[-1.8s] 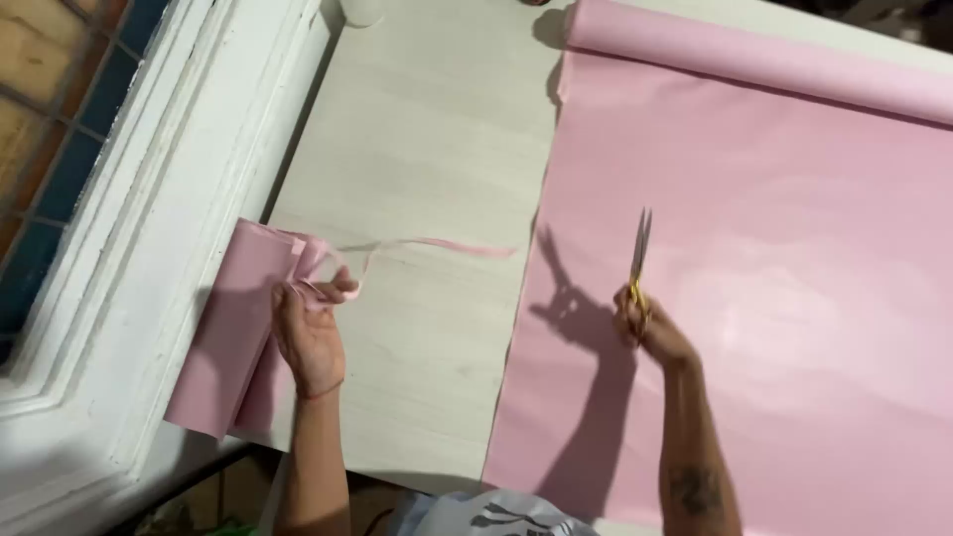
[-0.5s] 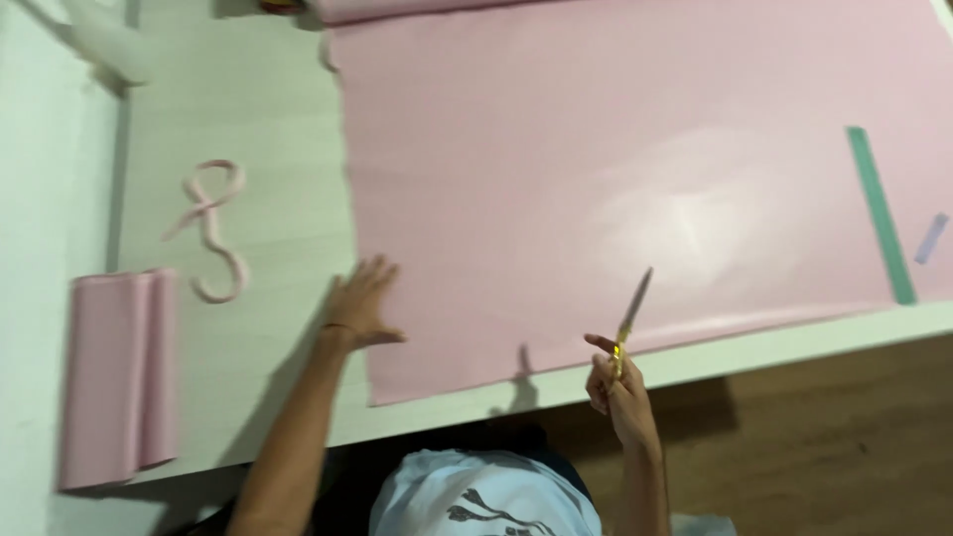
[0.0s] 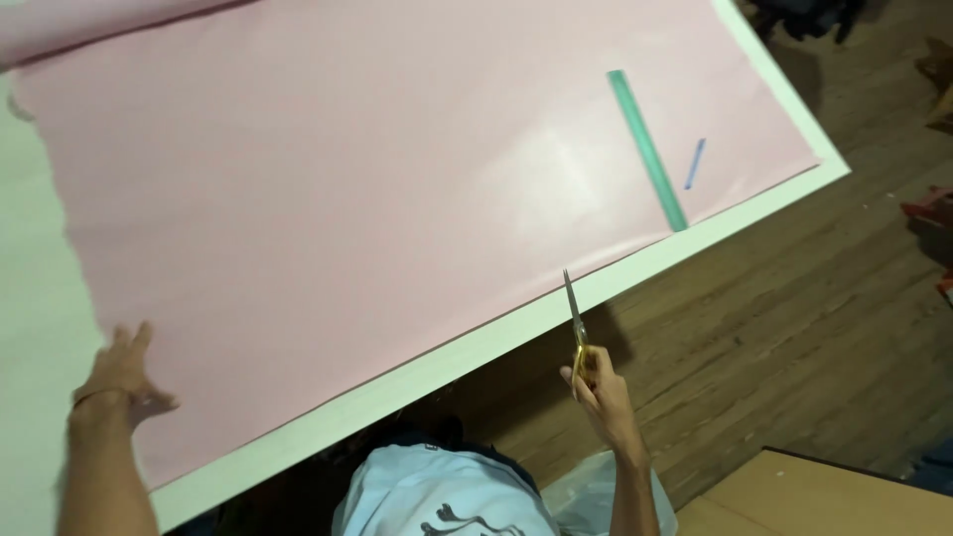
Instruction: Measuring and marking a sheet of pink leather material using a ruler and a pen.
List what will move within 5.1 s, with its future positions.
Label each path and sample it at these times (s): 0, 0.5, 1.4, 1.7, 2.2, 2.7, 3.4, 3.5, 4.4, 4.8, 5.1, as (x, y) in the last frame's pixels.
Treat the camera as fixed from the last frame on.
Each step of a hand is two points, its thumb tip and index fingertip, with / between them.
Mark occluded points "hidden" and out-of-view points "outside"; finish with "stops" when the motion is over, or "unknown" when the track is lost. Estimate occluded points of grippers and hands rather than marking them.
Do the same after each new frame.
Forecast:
gold-handled scissors: (579, 337) (578, 312) (438, 252) stops
green ruler: (648, 150) (648, 150) (687, 132) (682, 132) (684, 123) (705, 115) (628, 145) (625, 141) (683, 116) (669, 92) (665, 89)
blue pen: (695, 164) (695, 164) (695, 164) (720, 149) (742, 126) (778, 112) (785, 90) (780, 86) (827, 89) (775, 111) (755, 127)
left hand: (177, 406)/(145, 322) (364, 293)/(343, 265) (594, 220)/(582, 191) (680, 182)/(656, 159) (700, 171)/(662, 121) (720, 147)/(683, 110) (624, 131)/(617, 118) (623, 132)/(623, 123) (683, 130)/(650, 72) (678, 117)/(640, 47) (673, 113)/(633, 44)
right hand: (563, 369)/(574, 360) (575, 345)/(576, 348) (655, 184)/(664, 198) (692, 164)/(708, 165) (720, 137)/(715, 152) (760, 126)/(752, 137) (763, 99)/(758, 113) (763, 98)/(758, 112) (814, 109)/(780, 99) (734, 181)/(744, 102) (706, 193)/(726, 123)

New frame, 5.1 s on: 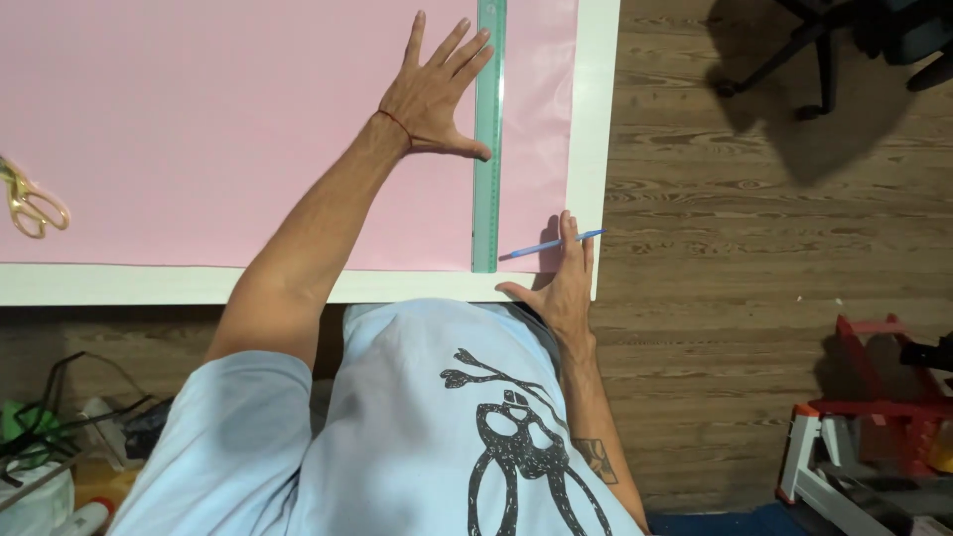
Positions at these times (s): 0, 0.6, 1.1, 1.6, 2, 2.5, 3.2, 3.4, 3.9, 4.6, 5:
green ruler: (488, 131) (488, 136) (490, 130) (479, 174) (521, 154) (535, 115) (535, 135) (534, 117) (533, 86) stops
blue pen: (551, 244) (551, 237) (547, 239) (631, 225) outside outside (602, 22) (572, 19) outside stops
left hand: (489, 170)/(486, 49) (490, 173)/(485, 59) (491, 171)/(491, 55) (478, 194)/(473, 93) (514, 205)/(510, 114) (524, 186)/(532, 106) (536, 165)/(531, 64) (533, 153)/(526, 60) (534, 138)/(521, 50) stops
right hand: (496, 292)/(565, 218) (491, 280)/(561, 215) (489, 280)/(560, 217) (622, 219)/(614, 204) outside outside (576, 17)/(583, 16) (555, 14)/(563, 18) outside/(556, 9) stops

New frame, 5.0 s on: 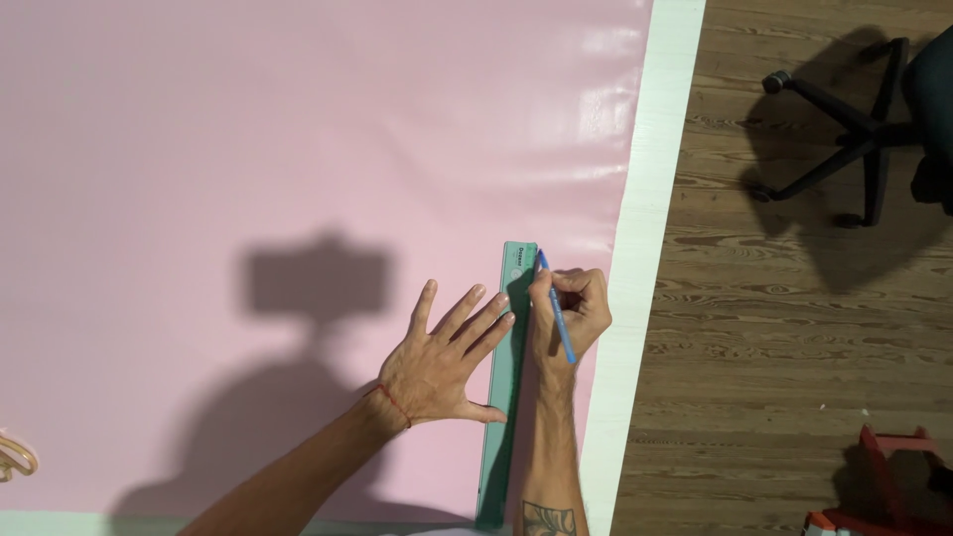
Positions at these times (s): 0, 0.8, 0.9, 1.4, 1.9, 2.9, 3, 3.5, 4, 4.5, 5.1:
green ruler: (506, 384) (534, 424) (532, 431) (390, 447) outside outside outside (423, 432) (424, 432) (418, 425) (420, 395)
blue pen: (557, 307) (676, 478) (680, 512) outside (603, 527) outside outside outside outside outside (582, 384)
left hand: (504, 428)/(507, 317) (535, 449)/(542, 332) (533, 454)/(542, 338) (389, 474)/(388, 353) outside outside/(127, 427) (296, 510)/(271, 403) (433, 427)/(440, 313) (433, 430)/(440, 314) (428, 430)/(435, 316) (427, 426)/(429, 316)
right hand: (543, 270)/(554, 291) (679, 433)/(687, 423) (685, 470)/(695, 465) (708, 516)/(697, 507) (609, 492)/(599, 475) (423, 520)/(432, 500) (418, 516)/(436, 494) (417, 522)/(444, 515) (413, 522)/(444, 510) outside/(591, 513) (573, 343)/(582, 348)

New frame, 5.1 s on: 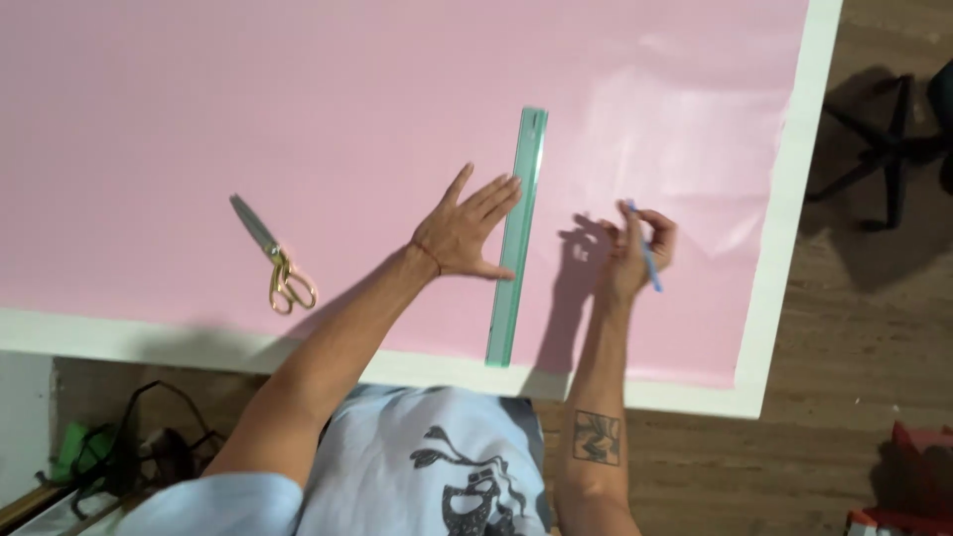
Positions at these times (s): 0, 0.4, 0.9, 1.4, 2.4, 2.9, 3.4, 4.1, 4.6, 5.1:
gold-handled scissors: (277, 258) (277, 258) (277, 258) (277, 258) (302, 280) (503, 270) (632, 295) (616, 353) stops
green ruler: (517, 237) (505, 240) (507, 236) (507, 242) (526, 274) stops
blue pen: (643, 246) (559, 158) (555, 155) (555, 153) (571, 184) (544, 267) (650, 291) (612, 343) (540, 419) (545, 333)
left hand: (513, 286)/(515, 192) (503, 285)/(504, 193) (502, 281)/(503, 195) (502, 278)/(505, 193) (330, 292)/(289, 264) (507, 287)/(486, 247) (547, 280)/(549, 251) outside/(289, 434) (258, 445)/(257, 428) (200, 345)/(237, 286)
right hand: (634, 210)/(642, 214) (544, 131)/(554, 143) (543, 124)/(553, 138) (544, 122)/(553, 138) (565, 117)/(585, 77) (526, 270)/(520, 254) (633, 299)/(640, 288) (565, 337)/(542, 307) (433, 333)/(449, 329) (457, 217)/(462, 212)

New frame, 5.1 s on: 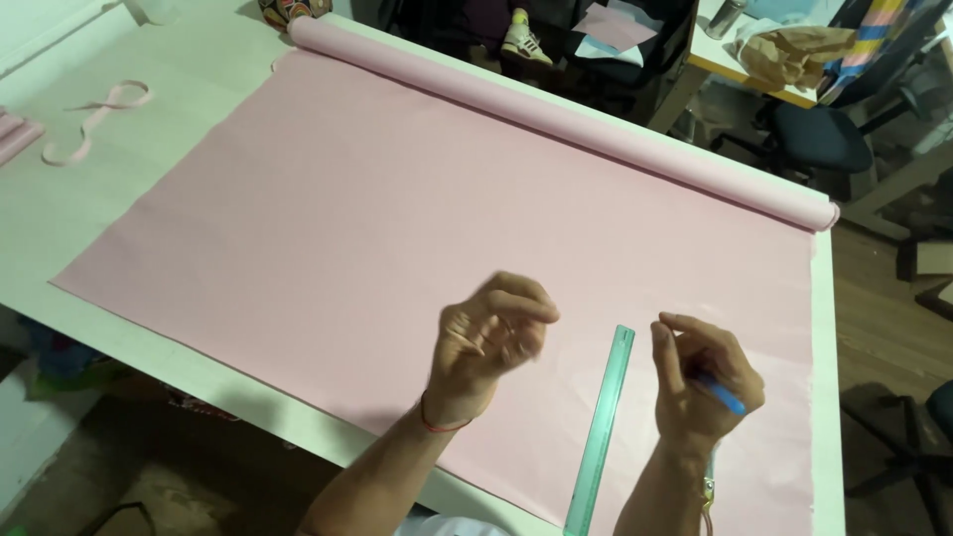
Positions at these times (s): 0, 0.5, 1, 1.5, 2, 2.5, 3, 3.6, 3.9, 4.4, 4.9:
green ruler: (602, 429) (602, 429) (602, 429) (602, 429) (585, 420) (548, 386) (550, 375) (539, 350) (532, 346) (530, 348) (510, 388)
blue pen: (719, 392) (687, 385) (725, 437) (642, 487) (592, 455) (544, 442) (519, 460) (505, 445) (522, 471) (554, 487) (877, 485)
left hand: (535, 350)/(551, 327) (564, 331)/(568, 345) (284, 277)/(348, 218) (257, 345)/(297, 319) (280, 328)/(323, 288) (471, 361)/(459, 346) (521, 410)/(530, 345) (506, 396)/(527, 344) (505, 394)/(521, 339) (504, 390)/(521, 335) (286, 272)/(321, 243)
right hand: (665, 320)/(673, 316) (720, 373)/(689, 394) (761, 425)/(741, 377) (614, 482)/(627, 462) (571, 474)/(595, 438) (527, 471)/(549, 414) (505, 494)/(527, 419) (487, 465)/(526, 409) (504, 474)/(539, 438) (540, 467)/(558, 447) (925, 490)/(919, 452)

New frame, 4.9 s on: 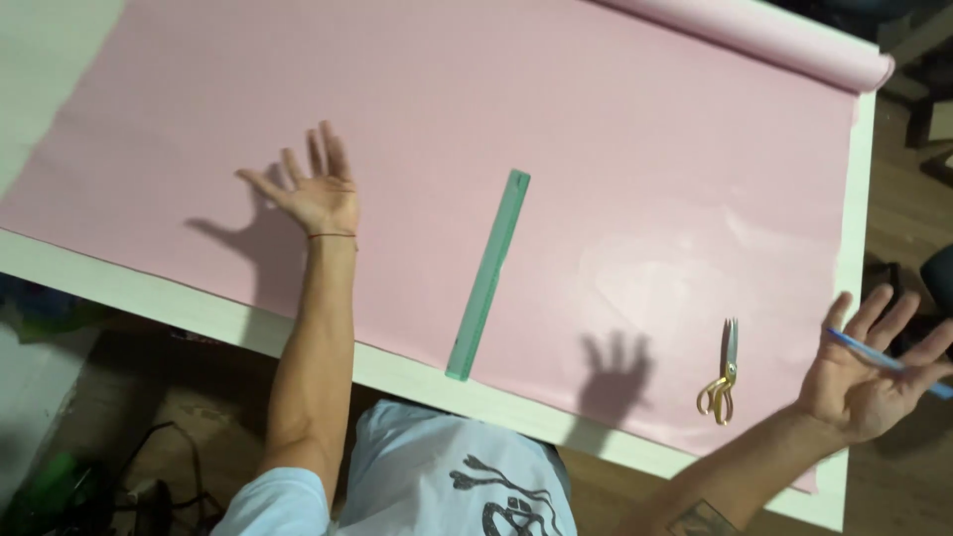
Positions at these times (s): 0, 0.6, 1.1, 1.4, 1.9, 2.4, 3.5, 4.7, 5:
green ruler: (488, 275) (488, 275) (488, 275) (509, 265) (511, 257) (513, 250) (510, 259) stops
blue pen: (884, 362) (727, 237) (621, 290) (593, 287) (612, 278) (611, 290) (561, 207) (553, 199) (551, 204)
left hand: (240, 172)/(279, 137) (434, 375)/(529, 261) (441, 185)/(466, 143) (517, 262)/(526, 202) (504, 276)/(524, 211) (508, 273)/(526, 209) (506, 274)/(521, 212) stops
right hand: (937, 365)/(938, 328) (771, 209)/(719, 208) (656, 259)/(629, 275) (601, 271)/(591, 282) (618, 265)/(607, 265) (619, 275)/(607, 275) (553, 187)/(562, 199) (550, 177)/(555, 192) (547, 183)/(553, 198)

